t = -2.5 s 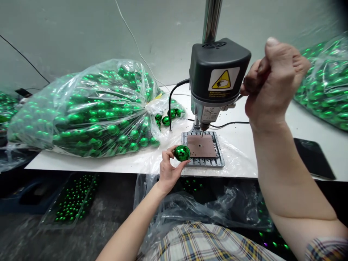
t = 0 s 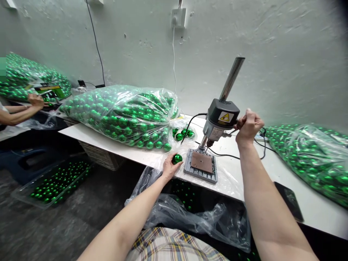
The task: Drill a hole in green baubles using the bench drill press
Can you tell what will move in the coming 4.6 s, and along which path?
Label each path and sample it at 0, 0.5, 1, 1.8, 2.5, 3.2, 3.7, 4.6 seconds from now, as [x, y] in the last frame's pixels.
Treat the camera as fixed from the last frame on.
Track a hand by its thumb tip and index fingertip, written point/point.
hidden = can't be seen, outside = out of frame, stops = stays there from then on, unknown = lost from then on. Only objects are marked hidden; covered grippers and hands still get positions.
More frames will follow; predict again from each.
shiny green bauble: hidden hidden hidden hidden hidden [193, 157] [198, 153] [202, 152]
left hand: [182, 162]/[177, 154] [183, 162]/[176, 155] [183, 161]/[176, 155] [182, 160]/[176, 147] unknown
right hand: [247, 109]/[245, 108] [251, 106]/[245, 122] [250, 107]/[245, 122] [247, 108]/[245, 122] [247, 108]/[245, 121] [252, 107]/[249, 121] stops

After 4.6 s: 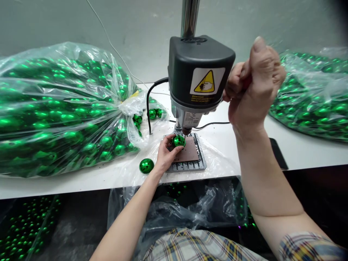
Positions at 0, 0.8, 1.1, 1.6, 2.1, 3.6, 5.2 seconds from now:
drill press feed lever with red grip: [229, 93] [230, 92] [230, 93] [226, 110] [223, 119] [226, 98] [226, 95]
left hand: [182, 146]/[176, 135] [188, 150]/[183, 139] [188, 151]/[182, 139] [187, 151]/[182, 139] [188, 151]/[182, 139] [175, 196]/[173, 184] [171, 163]/[171, 155]
right hand: [263, 38]/[249, 79] [263, 37]/[249, 79] [263, 36]/[250, 79] [248, 91]/[246, 124] [235, 120]/[239, 139] [250, 54]/[252, 86] [255, 45]/[248, 88]

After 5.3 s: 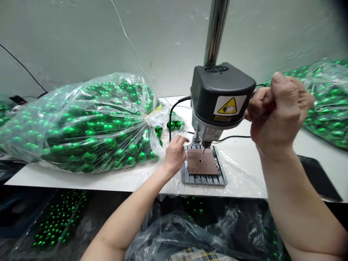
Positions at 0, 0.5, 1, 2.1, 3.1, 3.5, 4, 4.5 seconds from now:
shiny green bauble: hidden hidden hidden [186, 155] [199, 153] [203, 157] stops
drill press feed lever with red grip: [250, 112] [252, 108] [252, 108] [254, 113] [254, 112] [255, 113] [256, 115] [252, 129]
left hand: [179, 145]/[186, 145] [174, 124]/[174, 123] [177, 124]/[173, 120] [187, 152]/[182, 148] [205, 160]/[196, 148] [210, 163]/[202, 151] stops
right hand: [277, 75]/[272, 108] [274, 76]/[272, 107] [273, 76]/[270, 106] [282, 72]/[277, 103] [289, 75]/[274, 104] [304, 79]/[273, 104] [282, 83]/[277, 112] [271, 120]/[273, 145]

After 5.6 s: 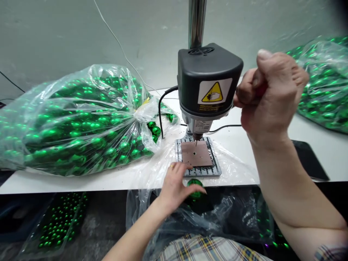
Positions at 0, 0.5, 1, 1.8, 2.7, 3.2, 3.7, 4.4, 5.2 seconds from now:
shiny green bauble: hidden hidden [173, 149] [196, 149] stops
drill press feed lever with red grip: [239, 100] [239, 99] [240, 99] [243, 98] [241, 115] [241, 114] [240, 116] [234, 125] [239, 98]
left hand: [195, 174]/[187, 164] [160, 132]/[161, 126] [171, 147]/[169, 142] [199, 156]/[194, 142] [199, 157]/[194, 142] [200, 155]/[194, 142] [200, 154]/[194, 142] [201, 154]/[193, 143] [202, 153]/[192, 145]
right hand: [259, 55]/[263, 88] [260, 53]/[263, 89] [266, 48]/[265, 87] [283, 34]/[265, 86] [262, 93]/[260, 127] [259, 89]/[259, 125] [261, 100]/[263, 132] [240, 137]/[251, 152] [256, 41]/[258, 81]

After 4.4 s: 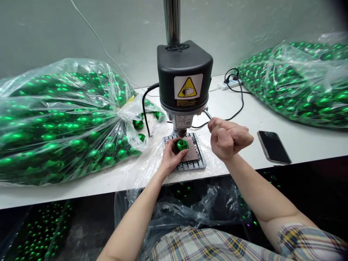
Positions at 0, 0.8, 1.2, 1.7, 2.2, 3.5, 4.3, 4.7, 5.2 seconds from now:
shiny green bauble: [141, 138] [141, 138] [141, 138] [141, 138] [141, 138] [132, 129] [168, 142] [178, 143] [182, 146]
drill press feed lever with red grip: [212, 120] [214, 95] [213, 107] [213, 115] [212, 121] [212, 97] [216, 97] stops
left hand: [188, 150]/[180, 140] [188, 150]/[179, 142] [188, 150]/[180, 142] [188, 150]/[180, 142] [188, 150]/[179, 142] [135, 127]/[134, 124] [171, 142]/[165, 134] [181, 147]/[174, 138] [186, 152]/[181, 140]
right hand: [216, 131]/[228, 145] [223, 42]/[229, 80] [236, 63]/[234, 104] [228, 106]/[233, 131] [217, 132]/[227, 146] [223, 48]/[229, 85] [253, 43]/[231, 85] [248, 35]/[232, 83] [250, 34]/[233, 82]

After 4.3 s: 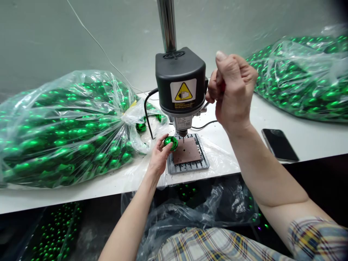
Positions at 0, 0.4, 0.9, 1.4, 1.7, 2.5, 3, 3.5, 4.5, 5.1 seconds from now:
shiny green bauble: [171, 144] [180, 144] [185, 146] [184, 146] [184, 146] [184, 147] [187, 182] hidden hidden hidden
shiny green bauble: [141, 128] [141, 128] [141, 128] [141, 128] [141, 128] [141, 128] [141, 128] [156, 134] [179, 144] [184, 146]
drill press feed lever with red grip: [211, 98] [211, 97] [211, 98] [210, 98] [211, 110] [210, 122] [209, 99] [208, 96] [211, 98] [211, 98]
left hand: [173, 143]/[167, 136] [184, 147]/[176, 139] [189, 152]/[183, 141] unknown
right hand: [237, 50]/[225, 86] [232, 42]/[226, 84] [234, 41]/[227, 83] [225, 54]/[226, 88] [221, 83]/[227, 112] [214, 132]/[225, 145] [217, 49]/[224, 86] [215, 57]/[224, 88] [232, 47]/[226, 86] [225, 52]/[226, 88]

